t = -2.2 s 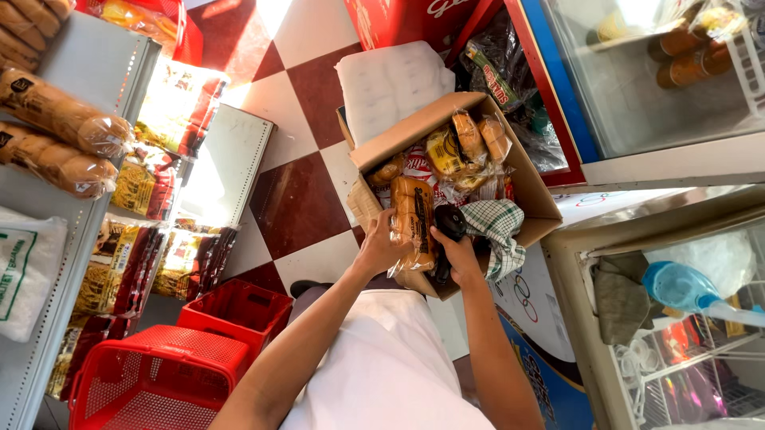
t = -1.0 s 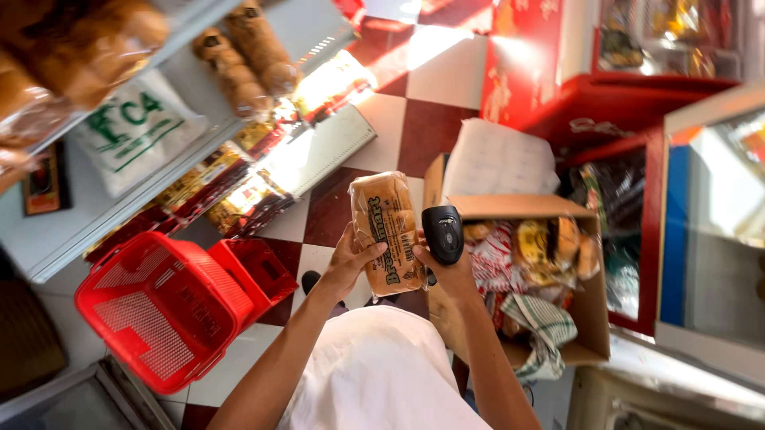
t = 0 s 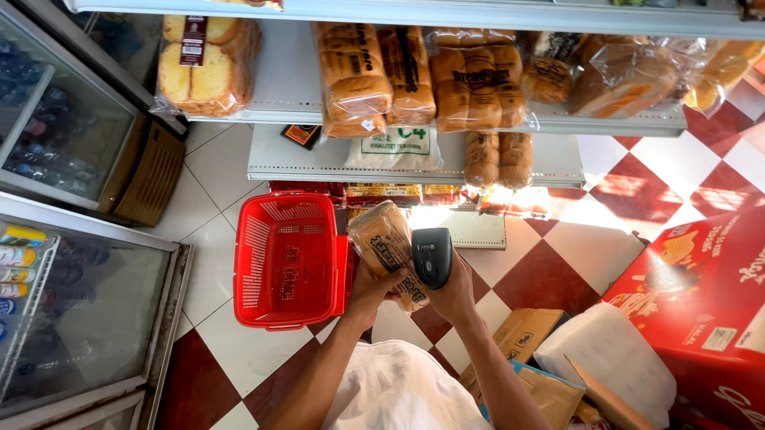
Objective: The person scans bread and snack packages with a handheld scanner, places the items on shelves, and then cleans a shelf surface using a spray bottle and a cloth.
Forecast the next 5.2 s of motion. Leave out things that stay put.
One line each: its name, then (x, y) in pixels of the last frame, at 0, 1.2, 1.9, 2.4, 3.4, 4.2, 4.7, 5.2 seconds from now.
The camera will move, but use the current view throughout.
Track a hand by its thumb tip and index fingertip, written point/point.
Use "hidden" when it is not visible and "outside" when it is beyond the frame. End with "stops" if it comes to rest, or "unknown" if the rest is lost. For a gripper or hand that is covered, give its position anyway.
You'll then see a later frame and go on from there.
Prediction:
black handheld barcode scanner: (432, 257) (406, 235) (375, 238) (376, 238) (472, 217) (477, 116) (459, 88) (470, 108)
Breadmart bread roll pack: (387, 252) (349, 212) (355, 207) (356, 207) (418, 164) (417, 74) (408, 62) (412, 67)
left hand: (405, 270)/(388, 248) (351, 222)/(348, 211) (356, 220)/(357, 212) (355, 220)/(356, 210) (414, 176)/(406, 140) (340, 91)/(358, 100) (335, 102)/(350, 124) (344, 113)/(362, 131)
right hand: (411, 268)/(424, 251) (378, 249)/(387, 251) (346, 252)/(355, 251) (347, 250)/(354, 253) (439, 218)/(464, 197) (436, 116)/(459, 111) (423, 82)/(437, 81) (439, 104)/(443, 106)

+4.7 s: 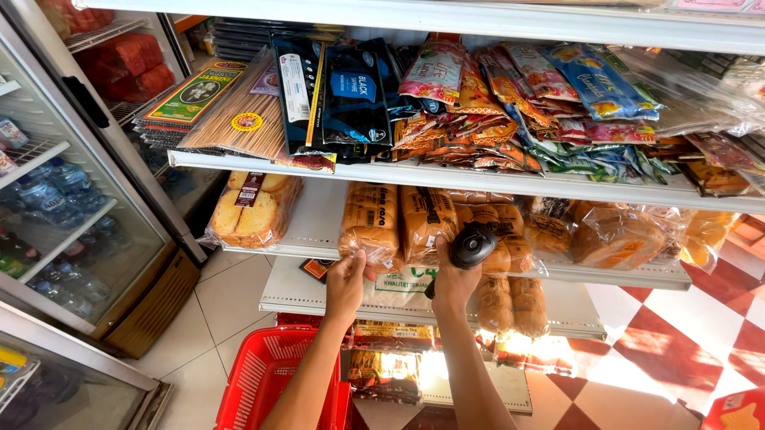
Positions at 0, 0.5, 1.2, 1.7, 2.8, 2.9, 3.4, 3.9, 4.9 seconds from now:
black handheld barcode scanner: (472, 245) (483, 262) outside outside outside outside outside outside outside
left hand: (361, 251)/(372, 270) (368, 261)/(383, 277) outside outside outside outside outside outside outside
right hand: (440, 239)/(452, 238) (455, 258)/(458, 259) outside outside outside outside outside outside outside

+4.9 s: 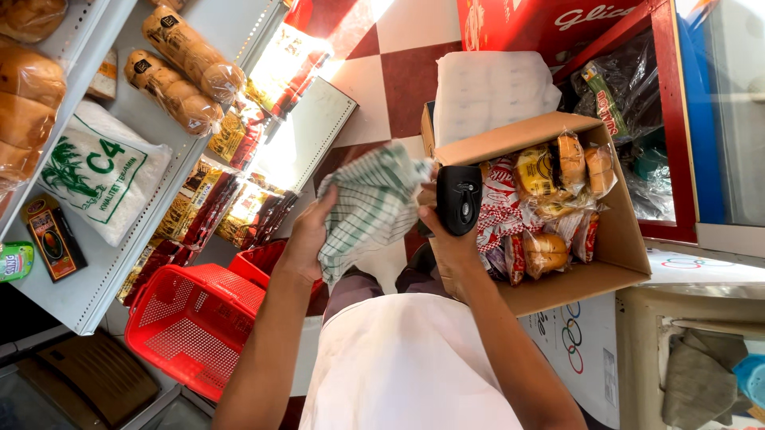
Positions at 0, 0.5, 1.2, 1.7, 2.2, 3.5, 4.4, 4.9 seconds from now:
black handheld barcode scanner: (459, 197) (457, 202) (459, 216) (461, 226) (439, 263) (530, 221) (512, 229) (537, 220)
green and white checked cloth: (371, 205) (383, 218) (416, 226) (377, 217) (387, 253) (460, 235) stops
wrapped chocolate-topped bun: (471, 177) (471, 177) (471, 177) (471, 177) (471, 177) (471, 177) (485, 170) (507, 176)
left hand: (331, 185)/(358, 188) (359, 242)/(363, 214) (364, 228)/(367, 200) (357, 234)/(341, 195) (357, 268)/(359, 243) (473, 266)/(477, 240) (481, 187)/(489, 173) (498, 185)/(499, 181)
right hand: (418, 209)/(435, 173) (428, 222)/(438, 212) (449, 220)/(433, 217) (433, 248)/(445, 236) (426, 283)/(436, 258) (497, 235)/(503, 227) (491, 238)/(501, 233) (510, 223)/(511, 218)

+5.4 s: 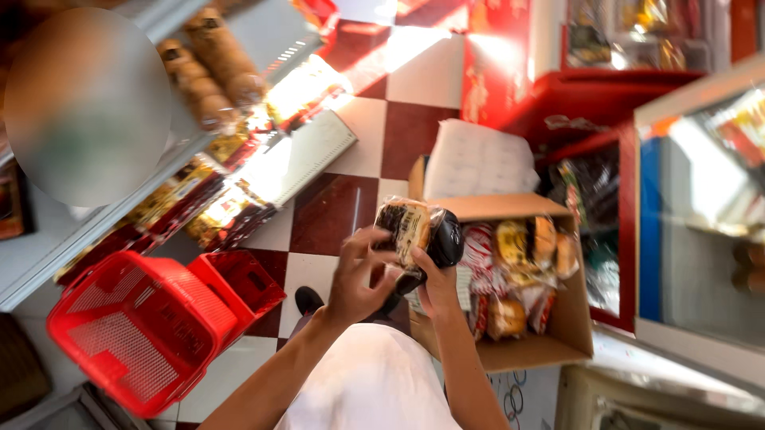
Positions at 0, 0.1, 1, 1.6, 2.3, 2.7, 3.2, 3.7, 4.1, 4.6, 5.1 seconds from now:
black handheld barcode scanner: (443, 238) (409, 233) (129, 259) (76, 324) (63, 275) (53, 267) (138, 222) (192, 90) outside outside outside
wrapped chocolate-topped bun: (403, 229) (364, 236) (98, 309) (28, 343) outside outside (59, 256) (80, 104) outside outside outside
left hand: (404, 276)/(402, 265) (341, 255)/(325, 232) (90, 327)/(50, 297) (19, 364)/outside outside outside (64, 309)/(11, 277) (79, 148)/(37, 122) (51, 43)/(3, 9) outside outside
right hand: (414, 251)/(423, 228) (385, 250)/(384, 226) (106, 293)/(121, 282) (79, 368)/(107, 335) (44, 299)/(63, 286) (34, 309)/(49, 265) (107, 256)/(118, 223) (152, 120)/(161, 93) (104, 16)/outside outside (87, 2)/outside

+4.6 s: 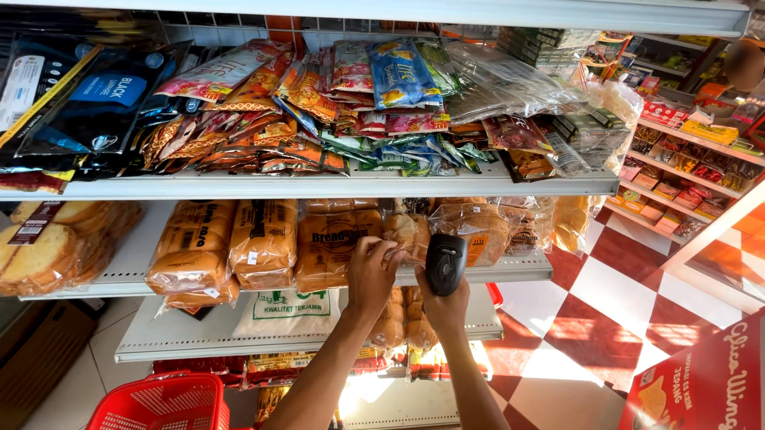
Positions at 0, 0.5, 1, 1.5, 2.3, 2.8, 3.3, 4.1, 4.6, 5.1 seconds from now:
black handheld barcode scanner: (445, 263) (435, 262) outside outside outside outside outside outside outside outside
left hand: (401, 253)/(392, 244) (401, 260)/(399, 245) outside outside outside outside outside outside outside outside
right hand: (418, 268)/(430, 268) (413, 269)/(428, 264) outside outside outside outside outside outside outside outside

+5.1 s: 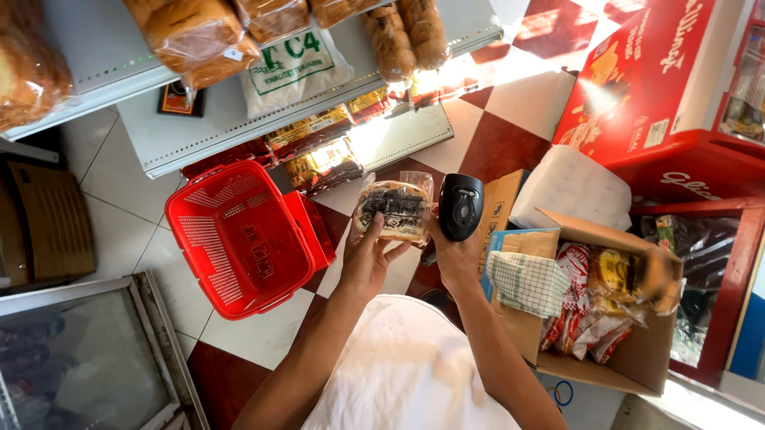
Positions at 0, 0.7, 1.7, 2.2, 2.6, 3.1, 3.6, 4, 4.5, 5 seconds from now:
black handheld barcode scanner: (460, 207) (383, 237) (484, 122) outside outside outside outside (498, 19) (561, 303) (599, 361)
wrapped chocolate-topped bun: (393, 210) (346, 188) (425, 122) outside outside outside outside outside hidden hidden
left hand: (381, 217)/(382, 204) (335, 202)/(333, 185) (435, 163)/(428, 120) (459, 48)/(465, 0) outside outside outside outside (522, 256)/(520, 258) (592, 322)/(597, 319)
right hand: (425, 215)/(433, 212) (355, 255)/(367, 257) (450, 136)/(459, 117) (478, 7)/outside outside outside outside (466, 25)/(470, 11) (541, 292)/(547, 290) (584, 353)/(579, 350)

